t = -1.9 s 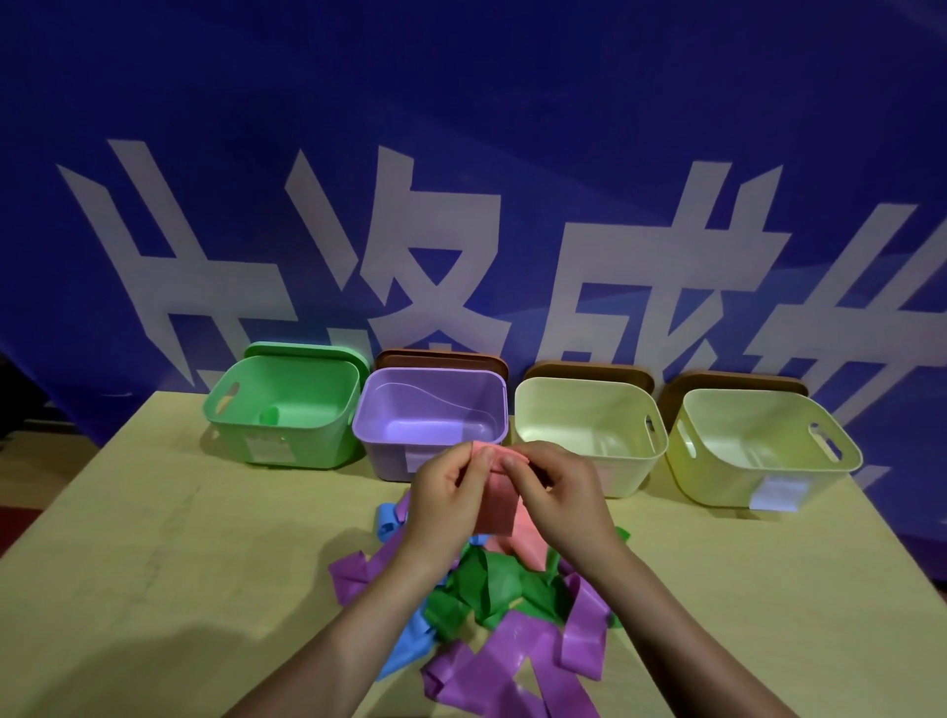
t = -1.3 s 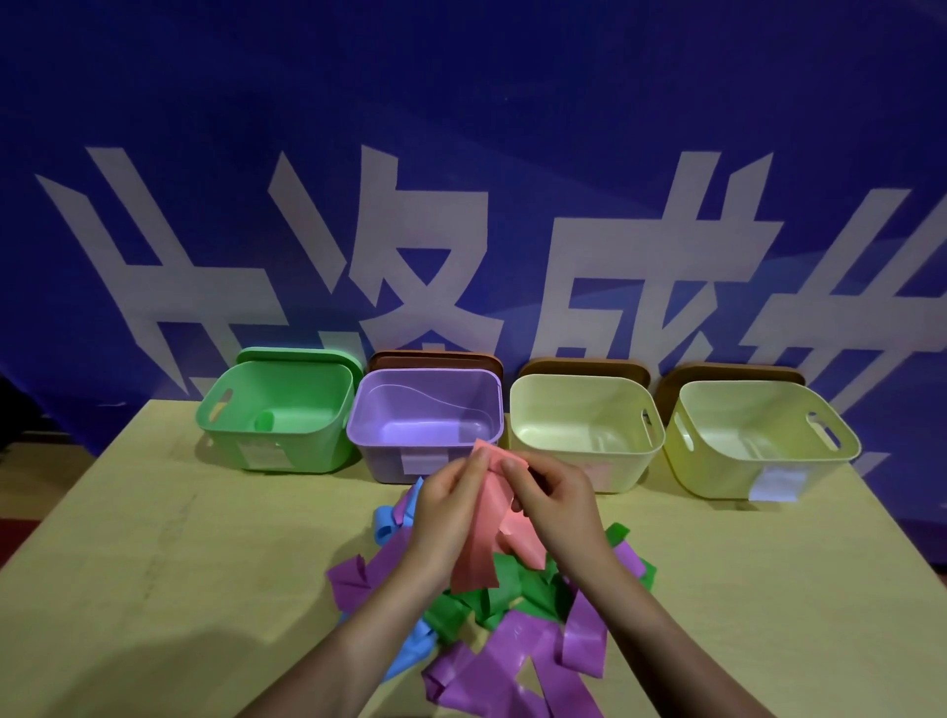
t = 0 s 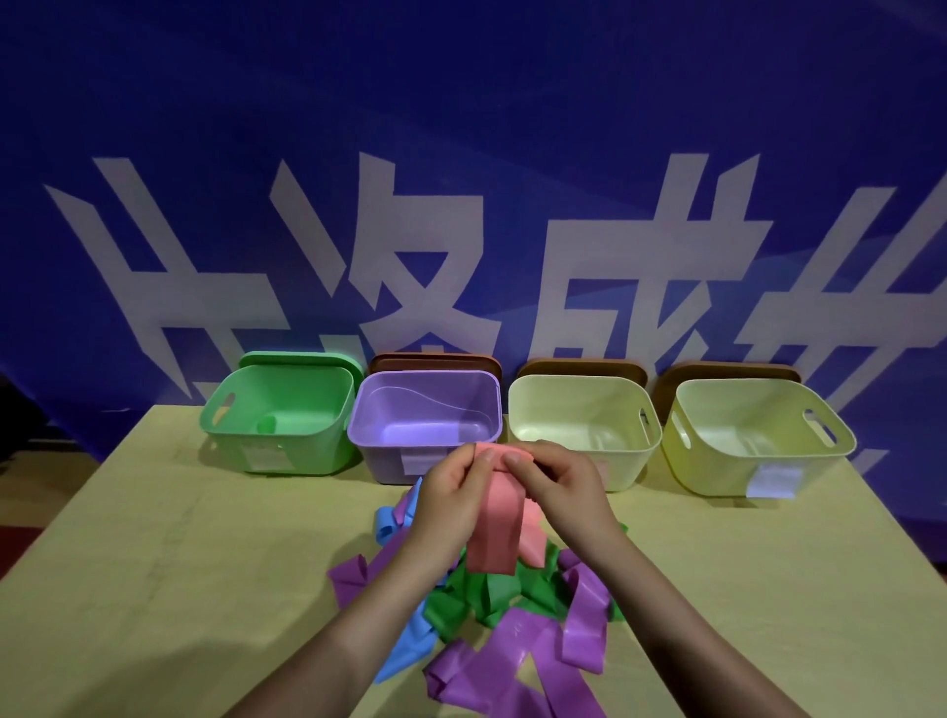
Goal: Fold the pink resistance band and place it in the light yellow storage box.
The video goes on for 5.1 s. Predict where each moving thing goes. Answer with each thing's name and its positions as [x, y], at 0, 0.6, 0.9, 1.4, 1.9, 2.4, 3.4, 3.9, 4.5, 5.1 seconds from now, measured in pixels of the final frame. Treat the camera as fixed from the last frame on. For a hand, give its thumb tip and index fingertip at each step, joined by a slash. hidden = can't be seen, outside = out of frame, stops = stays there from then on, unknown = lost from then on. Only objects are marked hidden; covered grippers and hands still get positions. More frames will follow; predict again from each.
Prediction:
pink resistance band: [499, 506] [492, 498] [485, 502] [499, 493] [487, 490] [474, 499] [485, 510] [477, 507] [476, 504] [472, 492]
left hand: [490, 450]/[504, 460] [482, 439]/[507, 456] [473, 440]/[501, 451] [485, 454]/[505, 455] [478, 442]/[493, 460] [467, 453]/[489, 462] [470, 475]/[489, 473] [475, 471]/[489, 476] [468, 460]/[486, 473] [470, 454]/[488, 468]
right hand: [506, 455]/[491, 450] [493, 444]/[479, 430] [493, 460]/[473, 434] [506, 451]/[497, 473] [497, 448]/[481, 459] [484, 461]/[475, 470] [494, 470]/[479, 479] [484, 479]/[472, 475] [481, 467]/[471, 469] [500, 465]/[479, 452]

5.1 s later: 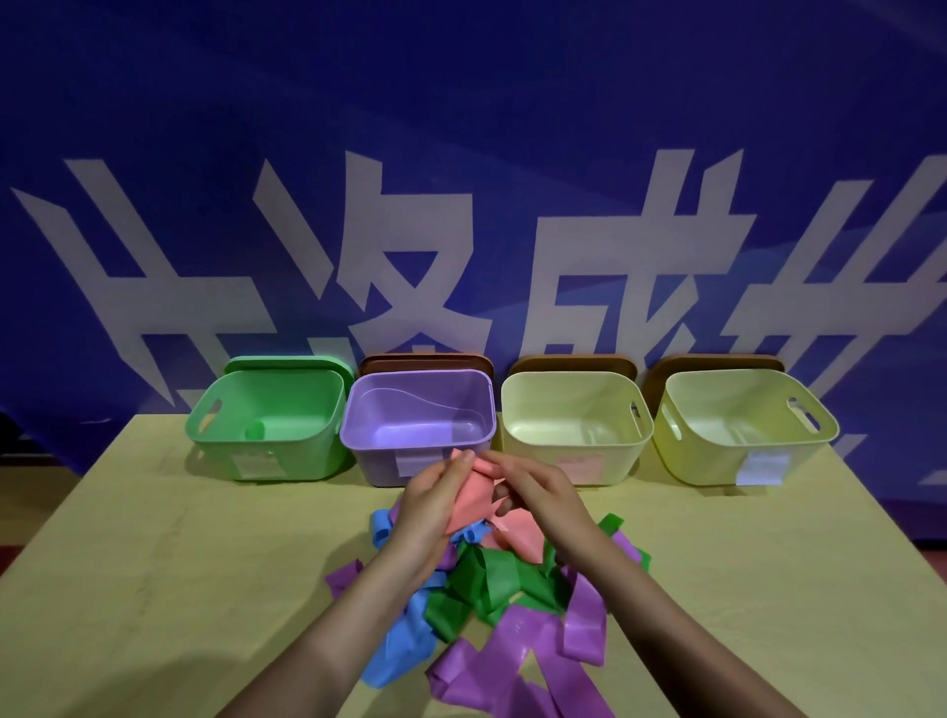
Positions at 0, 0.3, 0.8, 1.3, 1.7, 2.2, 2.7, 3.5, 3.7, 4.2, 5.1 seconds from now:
pink resistance band: [472, 491] [476, 490] [468, 488] [460, 473] [460, 478] [468, 477] [465, 459] [491, 473] [494, 473] [490, 471] [530, 403]
left hand: [469, 454]/[487, 467] [471, 468]/[489, 467] [465, 456]/[480, 462] [446, 455]/[464, 487] [446, 471]/[470, 485] [455, 479]/[459, 507] [447, 453]/[466, 483] [472, 464]/[503, 484] [486, 471]/[504, 488] [480, 466]/[501, 480] [517, 406]/[531, 414]
right hand: [499, 464]/[477, 451] [494, 462]/[477, 475] [476, 461]/[462, 456] [466, 464]/[453, 448] [476, 464]/[458, 449] [473, 475]/[462, 480] [472, 458]/[457, 436] [500, 469]/[482, 451] [502, 463]/[482, 453] [506, 459]/[489, 434] [540, 404]/[535, 413]

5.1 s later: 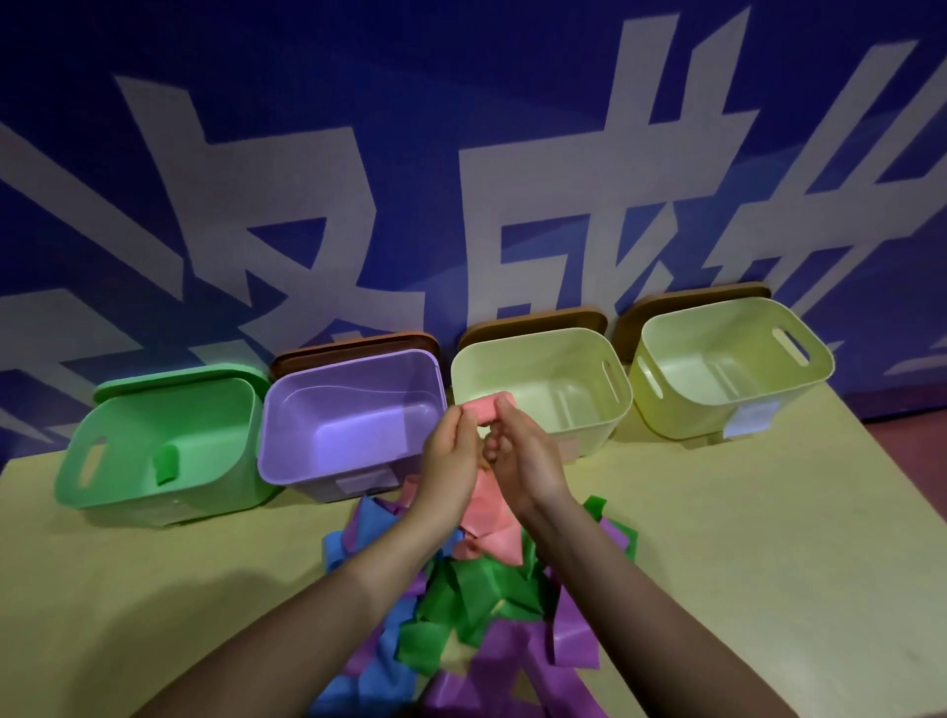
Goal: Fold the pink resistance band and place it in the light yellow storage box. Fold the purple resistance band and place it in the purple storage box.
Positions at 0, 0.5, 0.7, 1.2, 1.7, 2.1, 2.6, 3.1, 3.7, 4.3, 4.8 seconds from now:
pink resistance band: [484, 409] [497, 365] [492, 398] [479, 411] stops
purple resistance band: [402, 595] [402, 595] [402, 595] [402, 595] [402, 595] [402, 595] [402, 595] [402, 595] [373, 593] [360, 598] [399, 579]
left hand: [469, 411]/[488, 419] [463, 360]/[452, 354] [450, 374]/[441, 350] [447, 369]/[450, 365] [448, 369]/[452, 368] [448, 369]/[452, 368] [449, 373]/[441, 357] [402, 472]/[413, 454] [343, 581]/[337, 570] [358, 562]/[331, 584] [338, 532]/[347, 529]
right hand: [498, 402]/[492, 419] [503, 371]/[496, 375] [499, 396]/[502, 401] [481, 404]/[490, 410] [482, 402]/[488, 409] [482, 400]/[489, 399] [495, 380]/[505, 391] [522, 458]/[512, 470] [410, 573]/[415, 558] [396, 547]/[420, 565] [395, 501]/[407, 531]

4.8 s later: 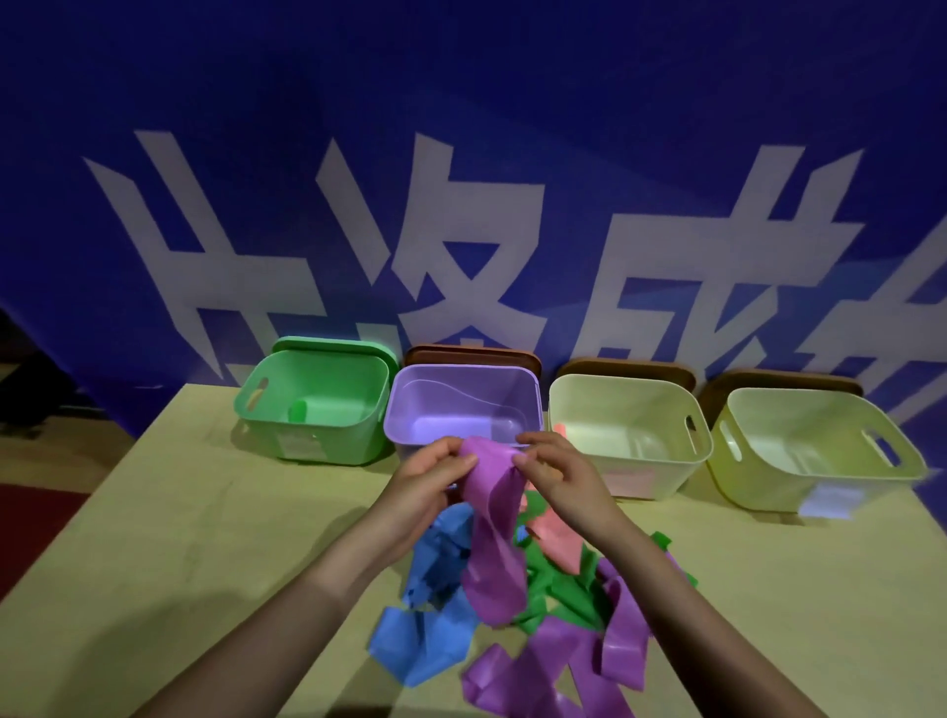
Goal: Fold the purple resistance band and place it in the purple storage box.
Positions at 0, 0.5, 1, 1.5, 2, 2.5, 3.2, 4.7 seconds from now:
purple resistance band: [494, 529] [493, 484] [524, 483] [502, 491] [454, 478] [405, 443] [425, 455] [487, 515]
left hand: [474, 461]/[484, 458] [495, 425]/[503, 424] [505, 424]/[516, 424] [476, 418]/[479, 418] [430, 398]/[468, 414] [334, 356]/[349, 355] [328, 360]/[350, 366] [497, 457]/[519, 461]
right hand: [511, 458]/[520, 479] [535, 438]/[512, 438] [530, 427]/[522, 443] [504, 396]/[505, 443] [439, 452]/[435, 460] [469, 520]/[472, 531] [518, 537]/[526, 545] [522, 443]/[519, 456]

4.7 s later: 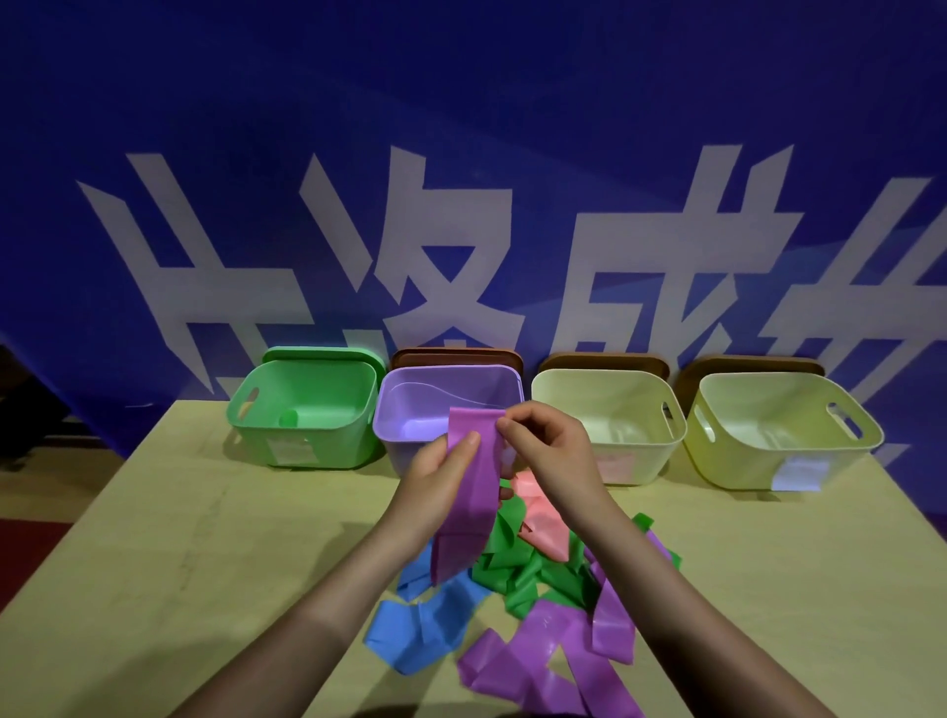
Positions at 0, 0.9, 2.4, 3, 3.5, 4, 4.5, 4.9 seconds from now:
purple resistance band: [471, 493] [485, 519] [492, 509] [495, 505] [483, 523] [493, 525] [483, 509] [473, 521]
left hand: [476, 435]/[497, 437] [469, 438]/[492, 435] [482, 416]/[489, 437] [481, 439]/[499, 440] [468, 471]/[490, 470] [483, 455]/[502, 455] [484, 446]/[483, 460] [463, 455]/[478, 452]
right hand: [498, 420]/[496, 430] [500, 436]/[480, 421] [499, 430]/[494, 440] [499, 434]/[493, 423] [508, 474]/[477, 461] [501, 454]/[505, 460] [492, 457]/[510, 463] [480, 452]/[490, 459]

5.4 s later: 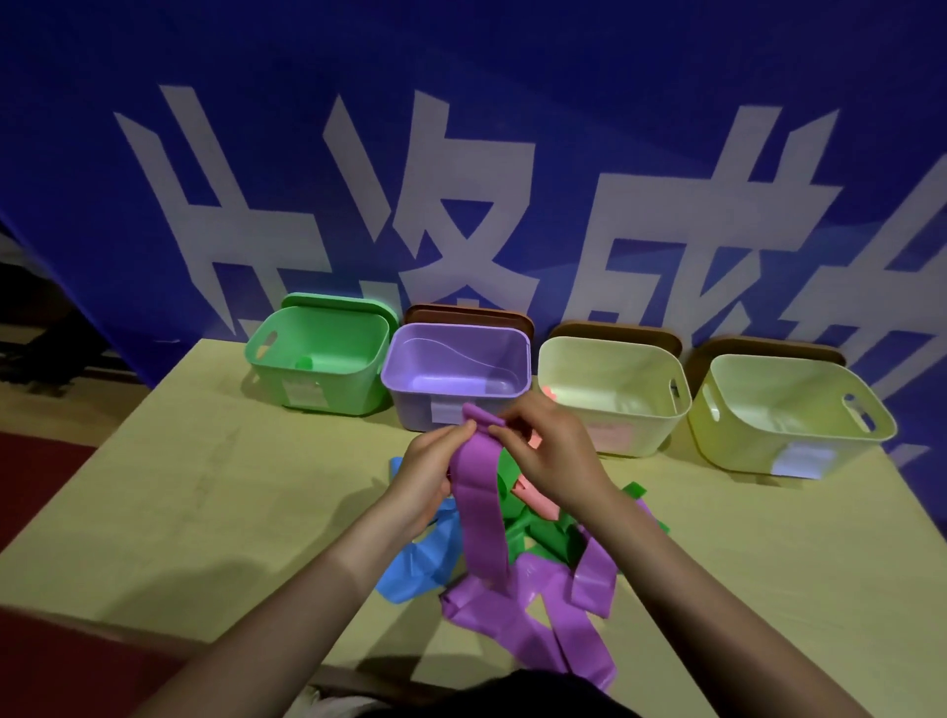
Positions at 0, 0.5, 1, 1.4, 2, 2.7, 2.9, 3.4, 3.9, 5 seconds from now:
purple resistance band: [478, 489] [491, 459] [490, 456] [464, 475] [461, 454] [443, 481] [454, 478] [460, 438] [468, 452] [438, 465]
left hand: [470, 426]/[488, 426] [483, 405]/[503, 408] [486, 409]/[494, 422] [462, 413]/[475, 420] [449, 395]/[473, 403] [427, 412]/[457, 428] [440, 424]/[467, 428] [457, 407]/[461, 400] [473, 405]/[460, 429] [441, 409]/[464, 416]
right hand: [491, 422]/[499, 424] [515, 411]/[501, 400] [502, 411]/[508, 433] [476, 420]/[476, 432] [476, 399]/[469, 404] [451, 431]/[439, 417] [459, 429]/[446, 412] [476, 408]/[470, 405] [484, 420]/[494, 424] [464, 423]/[451, 407]

